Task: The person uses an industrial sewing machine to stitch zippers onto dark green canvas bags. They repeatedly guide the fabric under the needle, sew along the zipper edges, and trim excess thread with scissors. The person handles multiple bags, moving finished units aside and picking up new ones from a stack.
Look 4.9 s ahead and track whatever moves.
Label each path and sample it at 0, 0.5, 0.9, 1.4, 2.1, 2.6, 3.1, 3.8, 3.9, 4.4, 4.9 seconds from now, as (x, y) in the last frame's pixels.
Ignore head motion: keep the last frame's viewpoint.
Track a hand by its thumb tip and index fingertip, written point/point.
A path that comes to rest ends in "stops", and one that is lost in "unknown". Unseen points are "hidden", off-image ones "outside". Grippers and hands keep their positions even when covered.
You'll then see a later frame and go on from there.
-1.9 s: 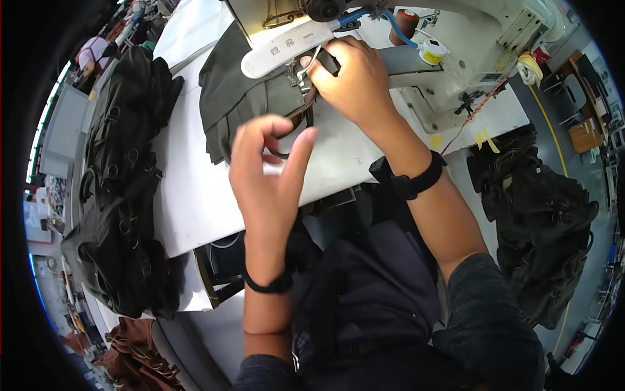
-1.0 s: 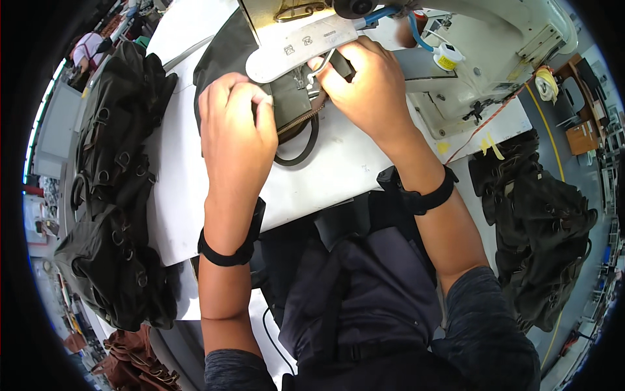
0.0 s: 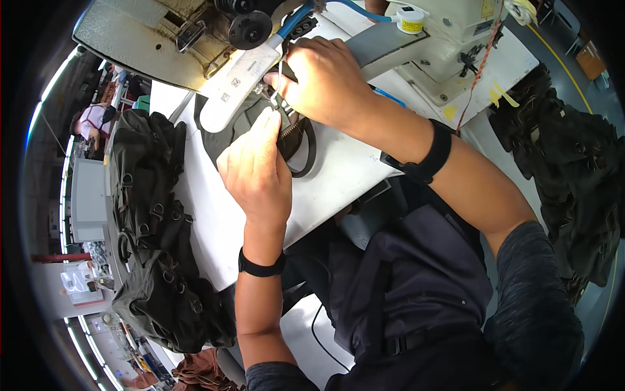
dark green canvas bag with zipper: (237, 132) (242, 125) (237, 130) (241, 125) (244, 119) (242, 114) (242, 113) (241, 118) (241, 119) (244, 117) (240, 122)
left hand: (267, 144)/(276, 115) (265, 142)/(276, 114) (262, 143)/(268, 114) (264, 138)/(272, 112) (246, 132)/(256, 107) (256, 131)/(264, 109) (260, 132)/(268, 108) (273, 130)/(270, 120) (271, 129)/(269, 118) (276, 140)/(276, 127) (278, 148)/(272, 142)
right hand: (269, 80)/(291, 72) (279, 68)/(292, 73) (278, 72)/(301, 73) (279, 72)/(298, 68) (274, 70)/(301, 66) (291, 75)/(314, 69) (279, 76)/(305, 66) (283, 67)/(304, 52) (281, 66)/(301, 51) (284, 68)/(301, 52) (293, 81)/(306, 66)

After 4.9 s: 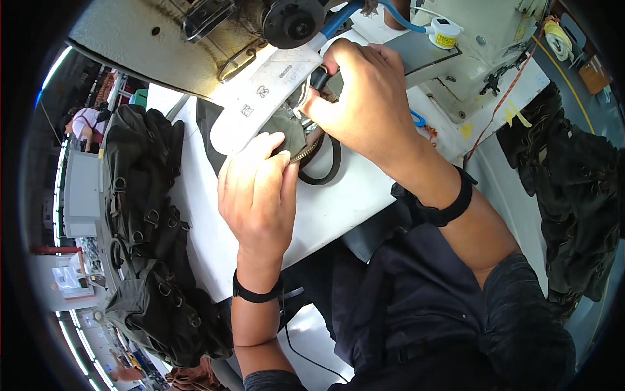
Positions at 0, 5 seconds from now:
left hand: (290, 162)/(285, 157) (285, 148)/(292, 130)
right hand: (311, 88)/(328, 72) (367, 78)/(360, 66)

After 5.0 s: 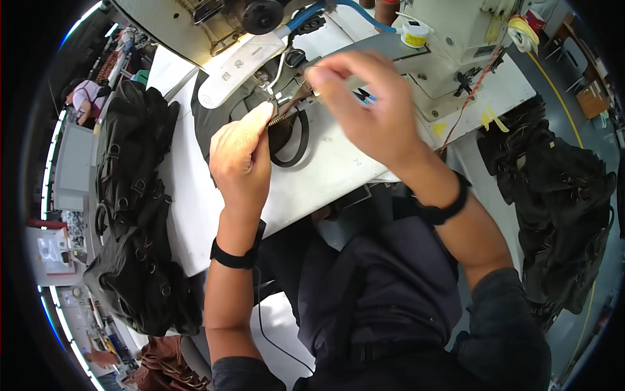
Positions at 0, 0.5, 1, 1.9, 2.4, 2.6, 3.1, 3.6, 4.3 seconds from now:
dark green canvas bag with zipper: (237, 110) (223, 115) (225, 121) (211, 122) (210, 123) (207, 118) (210, 121) (235, 136) (266, 194)
left hand: (262, 128)/(269, 112) (267, 130)/(273, 113) (264, 135)/(270, 114) (262, 127)/(267, 111) (265, 122)/(266, 111) (263, 120)/(266, 109) (262, 117)/(265, 107) (249, 93)/(257, 79) (255, 110)/(259, 109)
right hand: (329, 67)/(328, 59) (298, 84)/(311, 69) (286, 114)/(282, 132) (284, 101)/(279, 122) (283, 78)/(283, 92) (283, 80)/(286, 92) (280, 82)/(283, 92) (282, 79)/(284, 91) (292, 80)/(292, 85)

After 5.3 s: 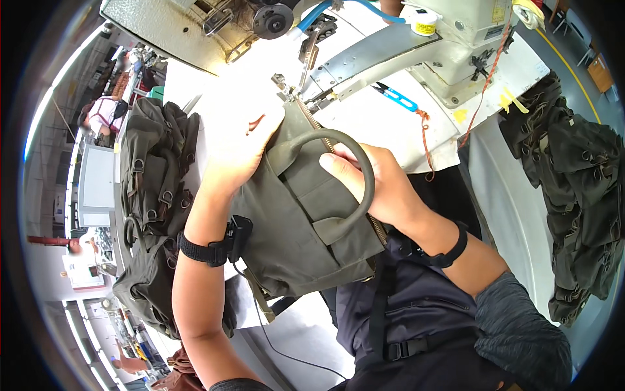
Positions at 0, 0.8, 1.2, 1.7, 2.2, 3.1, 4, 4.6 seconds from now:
dark green canvas bag with zipper: (298, 203) (297, 194) (288, 189) (303, 202) (294, 188) (287, 209) (282, 167) (273, 157)
left hand: (278, 117)/(277, 116) (274, 106)/(279, 102) (274, 85)/(281, 77) (264, 133)/(263, 111) (338, 220)/(342, 219) (350, 168)/(347, 138) (362, 235)/(319, 184) (347, 205)/(318, 159)
right hand: (324, 163)/(339, 178) (329, 162)/(339, 181) (315, 136)/(334, 157) (357, 171)/(361, 188) (351, 190)/(365, 219) (347, 199)/(362, 220) (348, 212)/(360, 234) (340, 178)/(350, 202)

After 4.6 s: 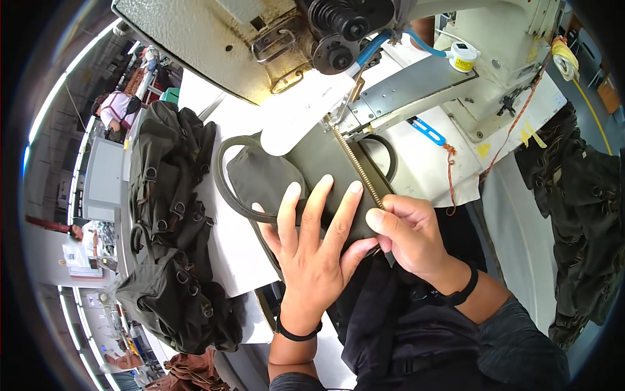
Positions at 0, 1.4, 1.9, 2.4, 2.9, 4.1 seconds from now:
dark green canvas bag with zipper: (303, 186) (276, 157) (279, 161) (270, 154) (264, 152) (258, 156)
left hand: (375, 240)/(349, 192) (348, 175)/(311, 133) (356, 171)/(338, 145) (329, 161)/(331, 148) (324, 147)/(322, 139) (318, 142)/(319, 135)
right hand: (371, 214)/(379, 237) (339, 145)/(348, 171) (353, 139)/(353, 157) (347, 143)/(342, 160) (339, 135)/(330, 151) (334, 111)/(336, 127)

